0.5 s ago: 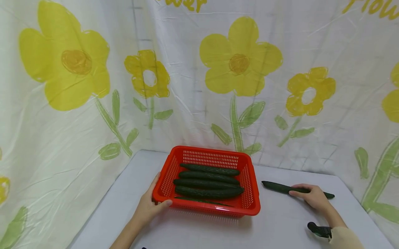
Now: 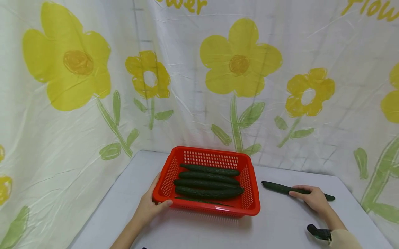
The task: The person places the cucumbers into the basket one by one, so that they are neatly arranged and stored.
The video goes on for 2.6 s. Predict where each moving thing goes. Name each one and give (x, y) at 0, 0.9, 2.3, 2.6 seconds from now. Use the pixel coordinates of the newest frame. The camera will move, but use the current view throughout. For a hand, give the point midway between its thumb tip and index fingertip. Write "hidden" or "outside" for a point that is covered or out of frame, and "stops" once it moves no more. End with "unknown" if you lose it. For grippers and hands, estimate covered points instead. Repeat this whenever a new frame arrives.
dark green cucumber: (298, 192) (298, 167) (230, 146) (216, 150)
right hand: (288, 191) (287, 165) (220, 145) (207, 147)

